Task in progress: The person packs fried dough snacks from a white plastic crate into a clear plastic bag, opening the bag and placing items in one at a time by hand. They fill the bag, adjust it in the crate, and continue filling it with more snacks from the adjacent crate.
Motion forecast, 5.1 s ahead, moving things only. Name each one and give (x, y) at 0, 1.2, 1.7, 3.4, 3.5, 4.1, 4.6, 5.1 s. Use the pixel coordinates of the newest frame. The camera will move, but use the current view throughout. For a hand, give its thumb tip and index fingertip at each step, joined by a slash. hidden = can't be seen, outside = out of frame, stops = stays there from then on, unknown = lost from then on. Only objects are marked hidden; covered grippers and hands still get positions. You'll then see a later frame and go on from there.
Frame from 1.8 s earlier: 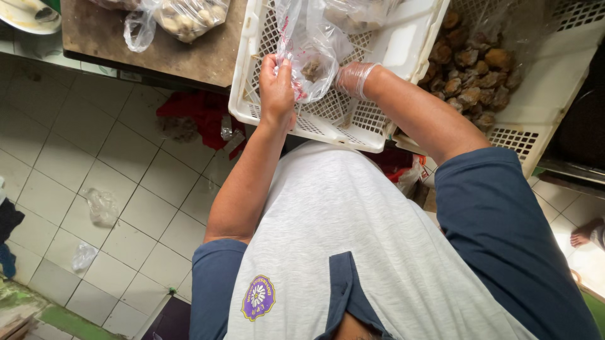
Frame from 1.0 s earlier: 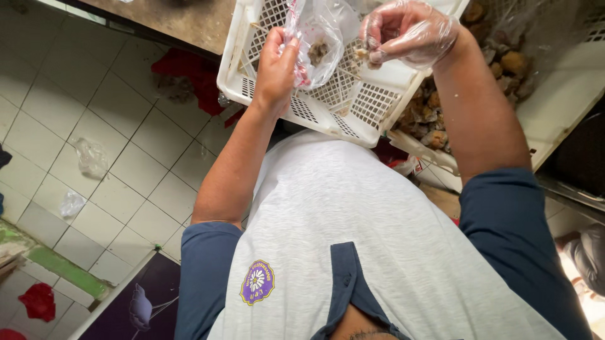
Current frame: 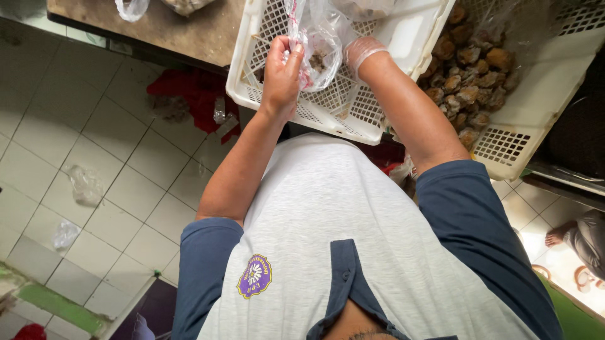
clear plastic bag with red print and food pieces: (316, 52) (303, 31) (307, 32) hidden outside hidden hidden hidden
left hand: (300, 46)/(301, 47) (278, 94)/(304, 78) (268, 53)/(267, 55) unknown
right hand: (358, 66)/(355, 62) (361, 82)/(360, 78) (362, 93)/(366, 90) (356, 85)/(360, 80) (355, 86)/(360, 82) (345, 88)/(349, 84) (402, 86)/(407, 84) (479, 47)/(488, 41)

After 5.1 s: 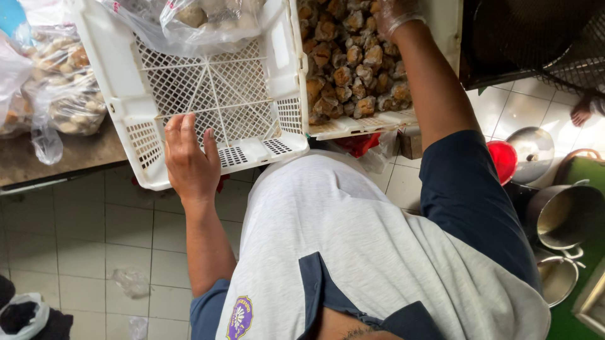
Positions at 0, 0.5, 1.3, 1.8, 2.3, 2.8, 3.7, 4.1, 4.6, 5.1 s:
left hand: (207, 129)/(190, 114) (201, 129)/(187, 122) (215, 125)/(205, 122) (224, 132)/(215, 127) (207, 127)/(198, 123) (202, 127)/(193, 127) (202, 127)/(196, 122) (73, 90)/(72, 83) unknown
right hand: (374, 13)/(380, 3) (381, 22)/(385, 0) outside (390, 62)/(395, 45) (385, 45)/(385, 31) (363, 13)/outside (378, 80)/(388, 64) (381, 75)/(392, 65) (386, 81)/(399, 71) (372, 93)/(387, 79)

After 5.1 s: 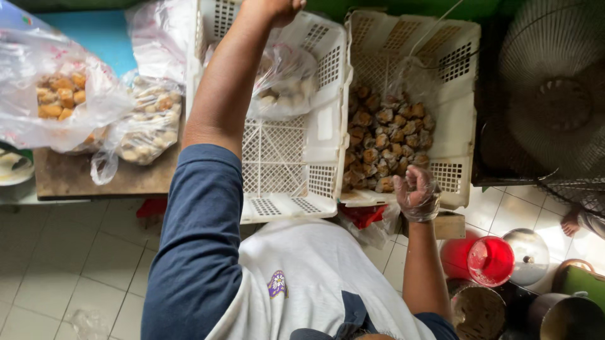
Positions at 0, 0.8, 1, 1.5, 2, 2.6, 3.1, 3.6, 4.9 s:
clear plastic bag with red print: hidden hidden hidden hidden hidden hidden outside (237, 147) (286, 172)
left hand: (290, 5)/(283, 9) (297, 3)/(290, 7) outside/(293, 5) (310, 7)/(303, 11) (323, 11)/(315, 16) (325, 9)/(317, 15) outside (310, 180)/(313, 166) (249, 168)/(252, 151)
right hand: (395, 176)/(409, 167) (392, 177)/(406, 170) (393, 176)/(406, 169) (393, 178)/(406, 170) (392, 178)/(405, 171) (391, 179)/(404, 172) (391, 170)/(403, 162) (344, 153)/(305, 136) (361, 161)/(372, 158)

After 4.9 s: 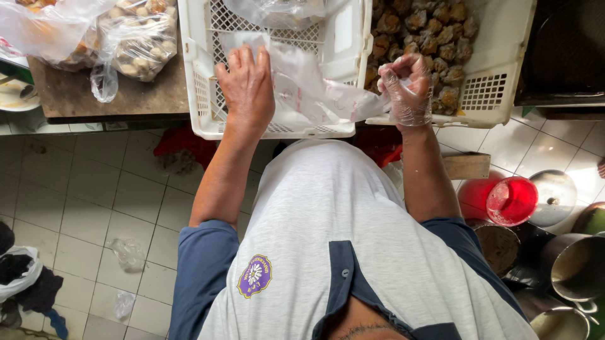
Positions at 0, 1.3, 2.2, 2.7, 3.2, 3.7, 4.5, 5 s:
clear plastic bag with red print: (298, 87) (281, 98) (276, 67) (282, 77) (289, 65) (325, 96) (310, 84) (267, 86)
left hand: (257, 84)/(259, 63) (320, 69)/(311, 65) (318, 107)/(319, 62) (314, 89)/(307, 62) (317, 92)/(321, 90) (270, 103)/(266, 99) (273, 99)/(278, 82) (244, 85)/(242, 71)
right hand: (385, 69)/(397, 67) (322, 114)/(318, 91) (317, 98)/(317, 72) (343, 91)/(341, 85) (313, 100)/(322, 89) (395, 68)/(390, 71) (329, 77)/(346, 33) (318, 127)/(310, 107)

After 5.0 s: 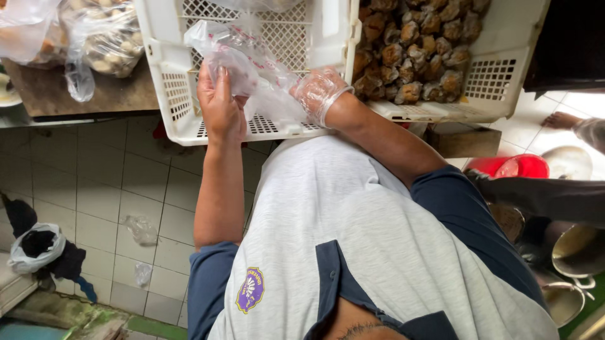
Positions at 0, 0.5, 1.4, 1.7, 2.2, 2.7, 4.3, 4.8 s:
clear plastic bag with red print: (251, 74) (253, 73) (292, 71) (286, 60) (285, 61) (283, 69) (287, 65) (282, 69)
fried dough snack: hidden hidden hidden outside (282, 79) (276, 98) stops
left hand: (224, 76)/(221, 59) (260, 88)/(245, 70) (262, 78)/(268, 76) (260, 75)/(264, 70) (255, 68)/(261, 66) (247, 73)/(242, 56) (258, 75)/(258, 55) (252, 80)/(248, 60)
right hand: (309, 116)/(299, 94) (261, 86)/(261, 72) (372, 3)/outside outside (281, 80)/(277, 68) (358, 2)/(357, 8) (282, 95)/(273, 89) unknown

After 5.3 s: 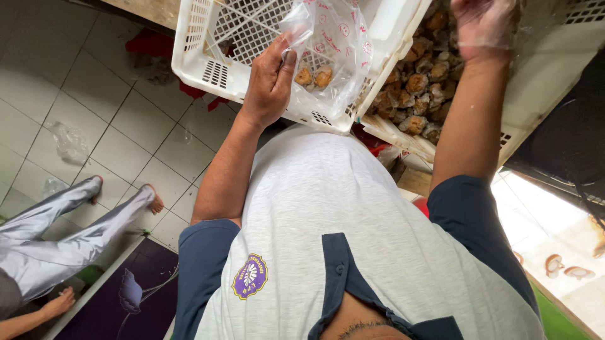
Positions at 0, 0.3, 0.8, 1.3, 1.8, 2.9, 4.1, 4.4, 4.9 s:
clear plastic bag with red print: (328, 57) (325, 59) (317, 60) (317, 62) (326, 62) (335, 55) (329, 60) stops
fried dough snack: hidden (342, 53) (330, 57) stops
fried dough snack: hidden hidden hidden hidden (456, 32) hidden (311, 52) stops
left hand: (293, 51)/(299, 30) (296, 48)/(303, 26) (280, 50)/(285, 36) (294, 62)/(289, 34) (290, 50)/(300, 43) (307, 39)/(317, 26) (296, 52)/(303, 54) (292, 53)/(296, 57) (290, 54)/(298, 52)
right hand: outside (355, 39)/(341, 29) (317, 99)/(317, 90) (418, 61)/(416, 34) (433, 35)/(436, 22) (391, 93)/(393, 71) (413, 107)/(421, 86) (413, 108)/(424, 83) (428, 97)/(435, 69)

